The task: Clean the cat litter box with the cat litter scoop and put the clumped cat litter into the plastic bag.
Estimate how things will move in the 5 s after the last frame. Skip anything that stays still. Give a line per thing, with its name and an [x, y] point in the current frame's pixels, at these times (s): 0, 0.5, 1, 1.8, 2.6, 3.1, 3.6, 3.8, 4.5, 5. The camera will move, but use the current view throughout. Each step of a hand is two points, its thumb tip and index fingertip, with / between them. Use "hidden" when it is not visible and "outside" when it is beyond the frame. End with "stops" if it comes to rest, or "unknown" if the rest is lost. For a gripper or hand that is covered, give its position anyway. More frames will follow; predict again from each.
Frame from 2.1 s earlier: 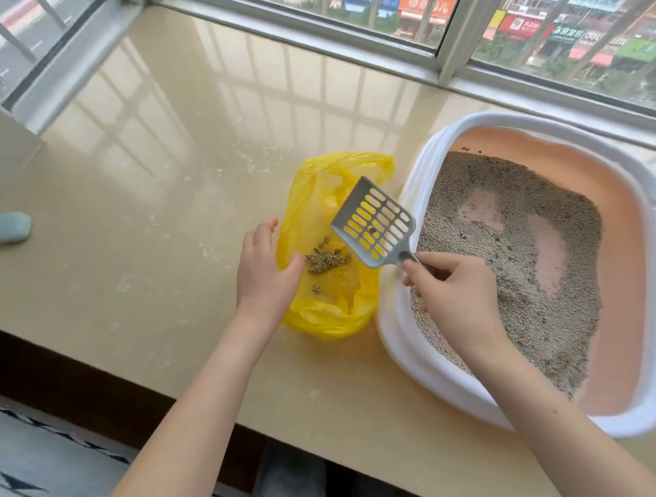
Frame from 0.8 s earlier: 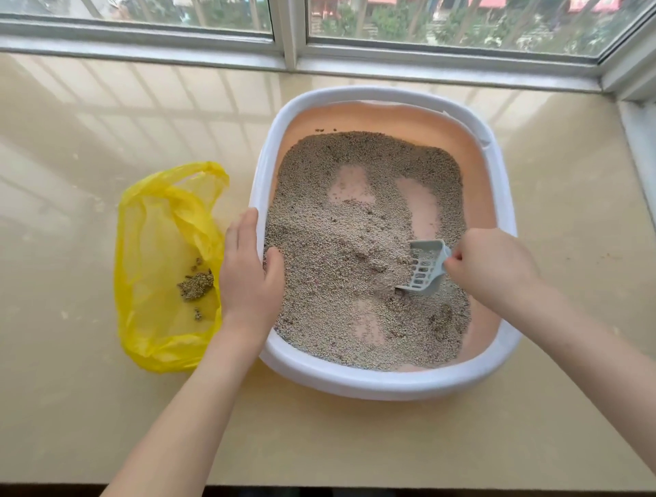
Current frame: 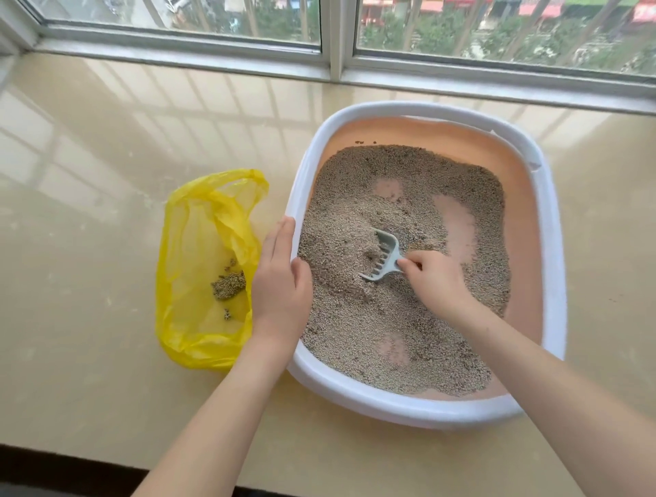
grey-blue slotted litter scoop: [381, 257] [401, 267] [380, 279] [334, 248] [219, 266] [214, 264] [236, 251] [257, 243] [429, 286] [508, 317]
yellow plastic bag: [209, 271] [209, 271] [209, 271] [209, 271] [218, 272] [224, 270] [229, 267] [227, 268] [211, 264] [211, 264]
left hand: [291, 257]/[286, 218] [291, 256]/[286, 218] [292, 256]/[286, 219] [274, 265]/[275, 232] [175, 292]/[162, 259] [178, 290]/[171, 255] [183, 288]/[171, 255] [191, 286]/[174, 250] [294, 260]/[287, 226] [291, 259]/[285, 224]
right hand: [398, 256]/[400, 277] [439, 277]/[436, 303] [427, 287]/[431, 314] [381, 263]/[383, 297] [262, 291]/[263, 290] [277, 298]/[266, 286] [273, 279]/[275, 286] [300, 279]/[297, 294] [473, 300]/[492, 325] [538, 294]/[529, 296]

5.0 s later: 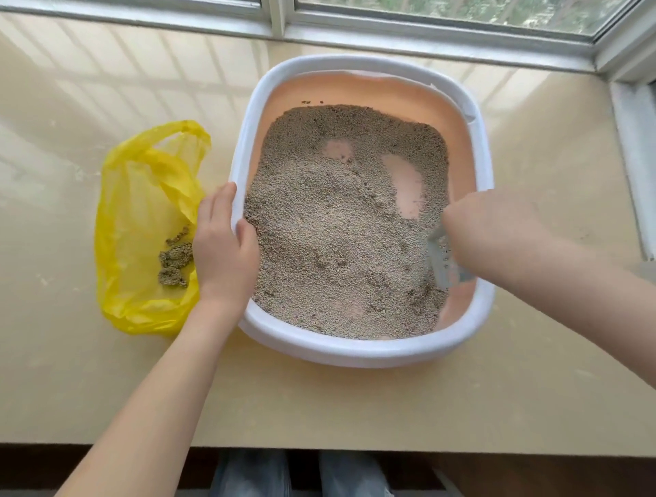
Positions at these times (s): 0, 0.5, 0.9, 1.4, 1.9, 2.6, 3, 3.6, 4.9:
grey-blue slotted litter scoop: [444, 258] [404, 262] [401, 254] [397, 245] [357, 276] [378, 292] [311, 292] [368, 261] [328, 267]
right hand: [468, 235]/[461, 237] [439, 231]/[455, 227] [432, 211]/[413, 212] [416, 221]/[443, 217] [375, 268]/[390, 286] [400, 268]/[432, 268] [343, 282]/[358, 304] [405, 252]/[427, 261] [353, 258]/[374, 281]

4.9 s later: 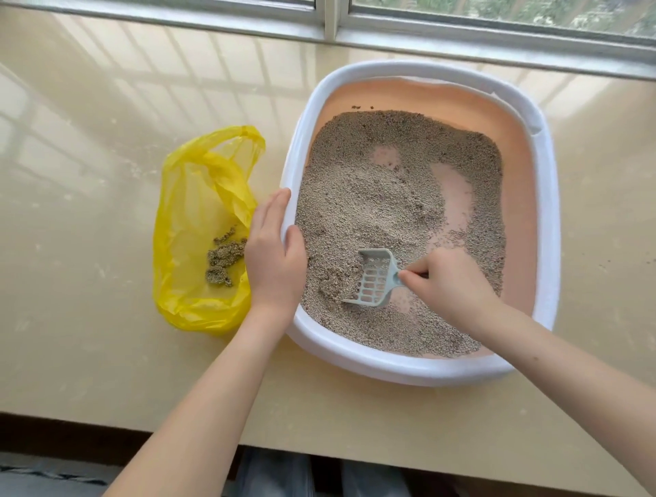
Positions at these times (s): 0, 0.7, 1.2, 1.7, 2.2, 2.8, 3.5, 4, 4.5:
grey-blue slotted litter scoop: [375, 278] [336, 271] [361, 256] [359, 252] [367, 254] [368, 224] [237, 213] [203, 231] [213, 197]
yellow plastic bag: [207, 231] [207, 231] [207, 231] [207, 231] [207, 231] [207, 231] [208, 240] [221, 238] [216, 237]
left hand: [287, 225]/[284, 191] [284, 226]/[285, 191] [279, 223]/[285, 192] [279, 224]/[284, 192] [279, 225]/[285, 193] [281, 226]/[286, 192] [163, 238]/[142, 206] [166, 254]/[161, 227] [171, 252]/[150, 220]
right hand: [401, 270]/[423, 296] [364, 264]/[371, 286] [400, 261]/[402, 283] [404, 259]/[407, 286] [413, 266]/[414, 295] [412, 241]/[413, 274] [283, 215]/[293, 239] [271, 247]/[259, 252] [259, 214]/[263, 226]

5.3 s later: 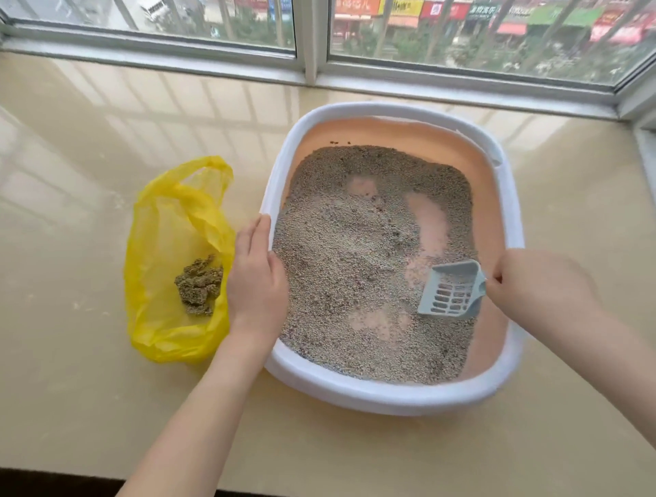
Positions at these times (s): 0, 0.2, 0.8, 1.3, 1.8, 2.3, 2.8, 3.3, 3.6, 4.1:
grey-blue slotted litter scoop: [454, 289] [454, 280] [378, 205] [336, 184] [341, 179] [359, 212] [363, 252] [346, 257] [321, 235] [196, 239]
left hand: [265, 250]/[262, 216] [265, 250]/[262, 217] [267, 252]/[266, 219] [270, 251]/[269, 214] [267, 251]/[268, 214] [265, 251]/[265, 217] [265, 250]/[265, 217] [266, 249]/[267, 214] [260, 247]/[262, 213] [151, 282]/[112, 248]
right hand: [506, 277]/[516, 287] [506, 266]/[505, 268] [409, 205]/[414, 220] [358, 192]/[354, 209] [367, 199]/[360, 220] [394, 232]/[393, 262] [405, 263]/[396, 282] [386, 268]/[386, 294] [366, 255]/[376, 294] [233, 265]/[250, 275]

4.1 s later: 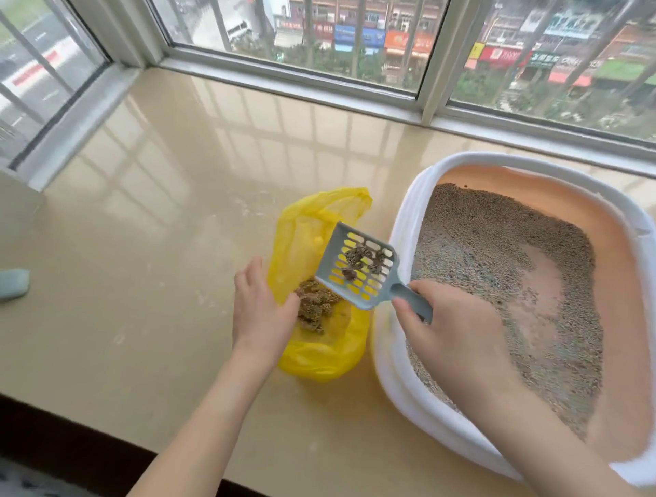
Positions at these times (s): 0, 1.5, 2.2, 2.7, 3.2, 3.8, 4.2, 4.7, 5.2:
grey-blue slotted litter scoop: [361, 266] [610, 369] [596, 392] [575, 324] [560, 364] [488, 391] [438, 356] [515, 336] [483, 344]
left hand: [289, 295]/[258, 257] [414, 305]/[431, 268] [406, 301]/[425, 271] stops
right hand: [397, 297]/[409, 310] outside [611, 362]/[638, 358] [597, 293]/[605, 294] [573, 334]/[613, 334] [518, 396]/[526, 414] [465, 361]/[473, 387] [550, 355]/[564, 385] [509, 351]/[520, 377]

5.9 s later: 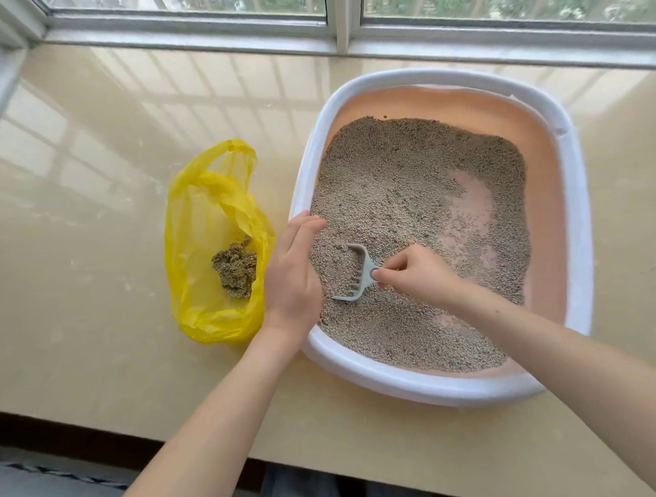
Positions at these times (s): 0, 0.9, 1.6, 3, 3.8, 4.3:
grey-blue slotted litter scoop: [348, 273] [389, 275] [348, 229] [390, 258] [221, 225] [226, 237]
yellow plastic bag: [217, 244] [217, 244] [217, 244] [217, 244] [224, 249] [232, 250]
left hand: [296, 254]/[320, 221] [297, 254]/[319, 221] [297, 251]/[318, 218] [298, 258]/[320, 222] [180, 275]/[147, 248] [173, 280]/[155, 253]
right hand: [369, 272]/[380, 291] [425, 285]/[427, 306] [373, 237]/[377, 256] [424, 273]/[422, 298] [260, 246]/[274, 253] [278, 276]/[274, 273]

